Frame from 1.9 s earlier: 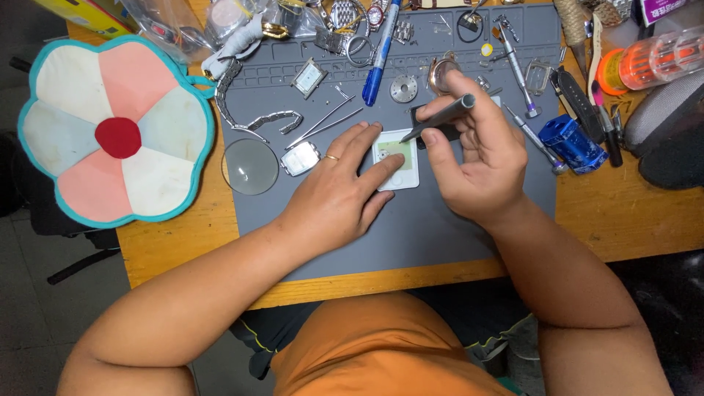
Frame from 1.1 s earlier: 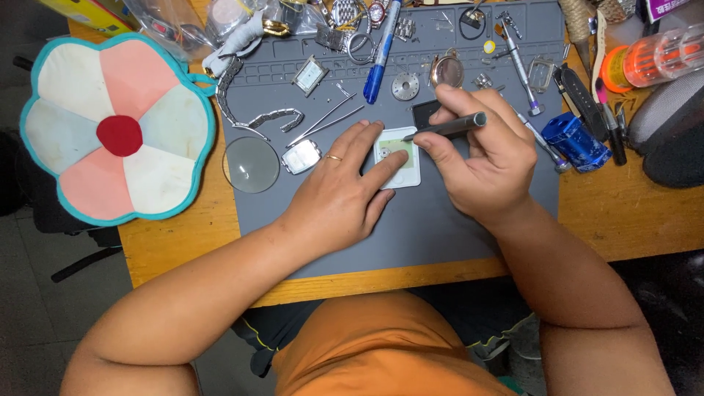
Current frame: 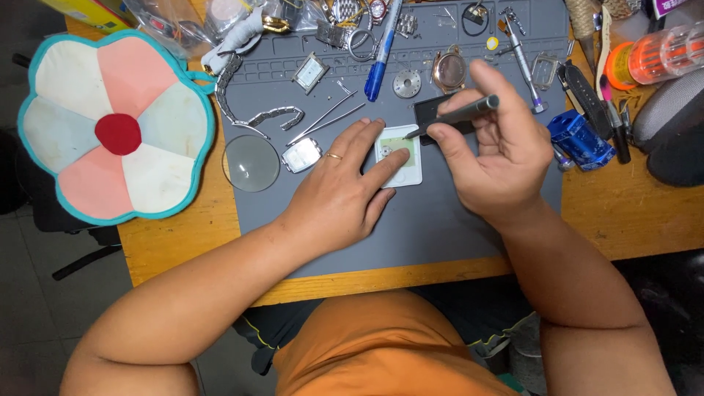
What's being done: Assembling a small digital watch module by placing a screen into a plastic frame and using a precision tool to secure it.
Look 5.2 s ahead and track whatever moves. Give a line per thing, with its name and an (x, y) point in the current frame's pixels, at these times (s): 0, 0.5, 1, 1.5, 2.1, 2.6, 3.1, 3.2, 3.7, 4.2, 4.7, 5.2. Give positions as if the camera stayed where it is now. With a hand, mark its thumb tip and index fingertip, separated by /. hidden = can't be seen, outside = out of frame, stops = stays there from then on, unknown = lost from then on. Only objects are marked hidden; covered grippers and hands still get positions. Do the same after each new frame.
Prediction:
black pen-shaped precision knife: (453, 117) (456, 112) (457, 120) (455, 117) (464, 120) (485, 71) (476, 74) (475, 75) (473, 75) (471, 73) (477, 67) (495, 55)
right hand: (437, 126)/(479, 68) (441, 124)/(475, 68) (441, 130)/(471, 68) (438, 128)/(468, 72) (446, 132)/(482, 74) (472, 79)/(518, 24) (465, 86)/(506, 33) (464, 84)/(504, 31) (461, 85)/(498, 32) (460, 82)/(494, 30) (460, 74)/(499, 26) (478, 55)/(507, 26)

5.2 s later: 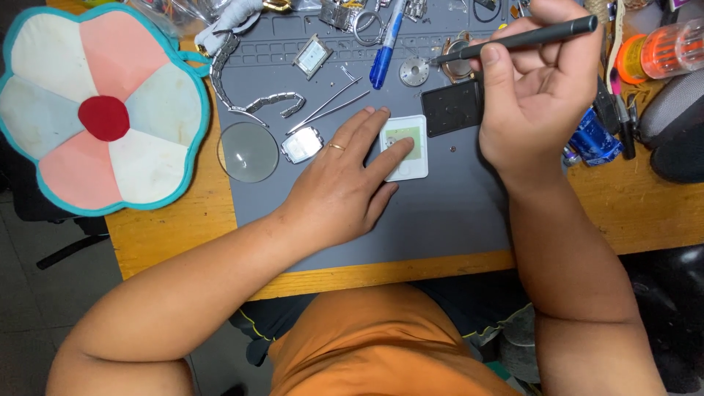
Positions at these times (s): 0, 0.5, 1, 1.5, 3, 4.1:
black pen-shaped precision knife: (515, 42) (535, 39) (475, 106) (458, 112) (441, 122) (442, 114)
right hand: (496, 42)/(530, 11) (523, 33)/(555, 5) (455, 115)/(489, 74) (438, 121)/(468, 76) (423, 127)/(453, 79) (427, 131)/(457, 68)

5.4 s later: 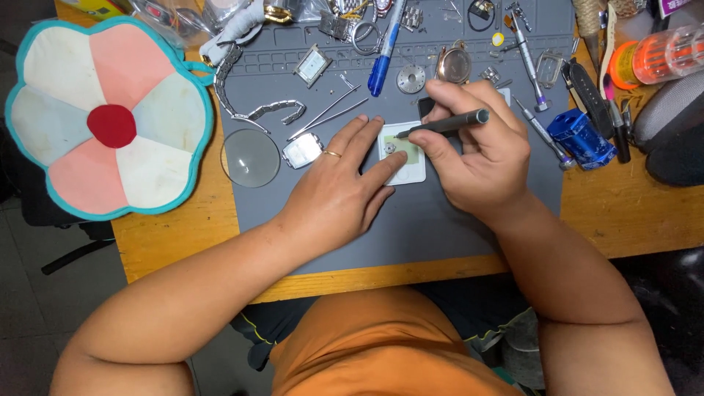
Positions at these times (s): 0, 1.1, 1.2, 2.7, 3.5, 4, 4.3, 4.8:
black pen-shaped precision knife: (443, 125) (434, 115) (448, 132) (473, 121) (479, 125) (495, 127) (497, 128) (491, 126)
right hand: (415, 130)/(434, 85) (423, 130)/(418, 88) (426, 125)/(428, 99) (449, 125)/(464, 83) (457, 129)/(471, 85) (470, 130)/(486, 85) (471, 132)/(489, 89) (464, 132)/(481, 88)

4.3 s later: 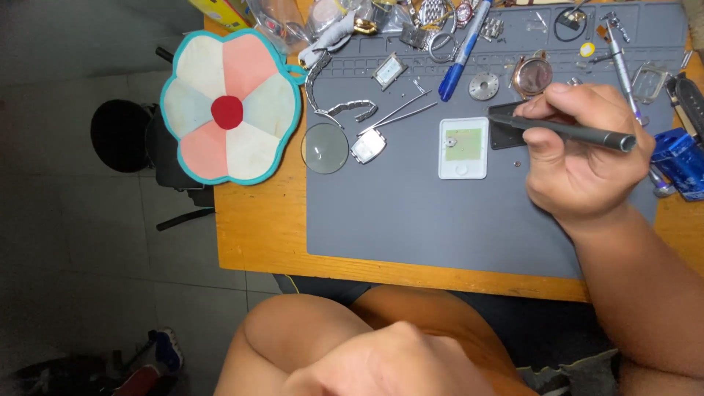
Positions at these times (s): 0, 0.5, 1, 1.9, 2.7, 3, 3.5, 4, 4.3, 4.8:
black pen-shaped precision knife: (560, 129) (552, 126) (528, 111) (527, 103) (511, 110) (509, 111) (506, 112) (497, 118) (498, 116) (503, 104)
left hand: outside outside outside/(504, 387) (454, 184)/(460, 146) (452, 189)/(454, 145) stops
right hand: (530, 131)/(555, 89) (522, 129)/(546, 87) (511, 119)/(526, 73) (503, 112)/(525, 67) (487, 124)/(511, 76) (478, 121)/(499, 99) (474, 116)/(496, 103) (467, 124)/(491, 96) (478, 126)/(502, 76) (486, 121)/(521, 61)

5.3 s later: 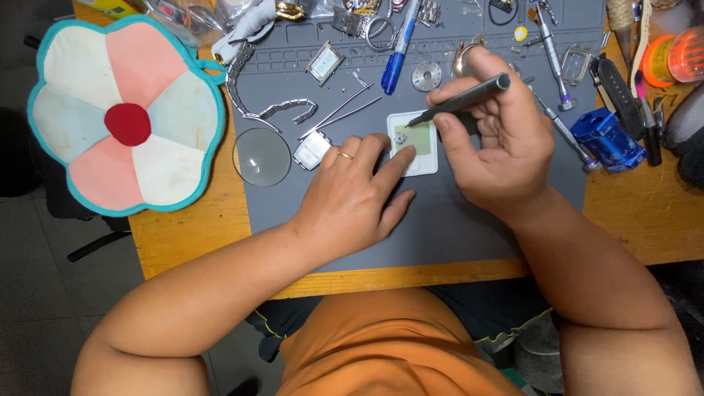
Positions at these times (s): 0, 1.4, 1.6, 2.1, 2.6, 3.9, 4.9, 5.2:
black pen-shaped precision knife: (460, 101) (473, 100) (473, 96) (471, 102) (474, 102) (527, 59) stops
right hand: (442, 119)/(478, 57) (448, 111)/(481, 52) (451, 113)/(494, 46) (451, 114)/(488, 51) (453, 115)/(491, 51) (507, 67)/(574, 0) (504, 63)/(559, 1) (502, 64)/(552, 3)

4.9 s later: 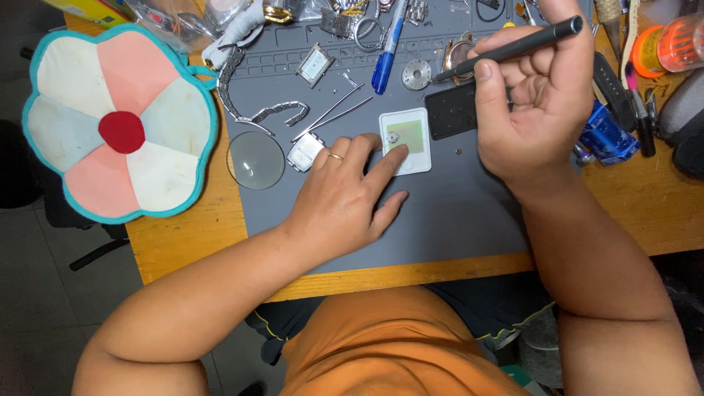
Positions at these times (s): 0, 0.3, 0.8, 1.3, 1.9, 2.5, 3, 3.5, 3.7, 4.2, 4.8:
black pen-shaped precision knife: (507, 52) (506, 52) (505, 55) (481, 96) (462, 116) (459, 123) (450, 139) (440, 144) (441, 140) (454, 140) (449, 129)
right hand: (489, 60)/outside (487, 60)/outside (483, 58)/(534, 7) (464, 102)/(503, 49) (443, 120)/(472, 72) (436, 130)/(469, 81) (420, 143)/(454, 102) (419, 147)/(440, 108) (431, 145)/(450, 88) (424, 145)/(431, 104) (438, 140)/(449, 94)

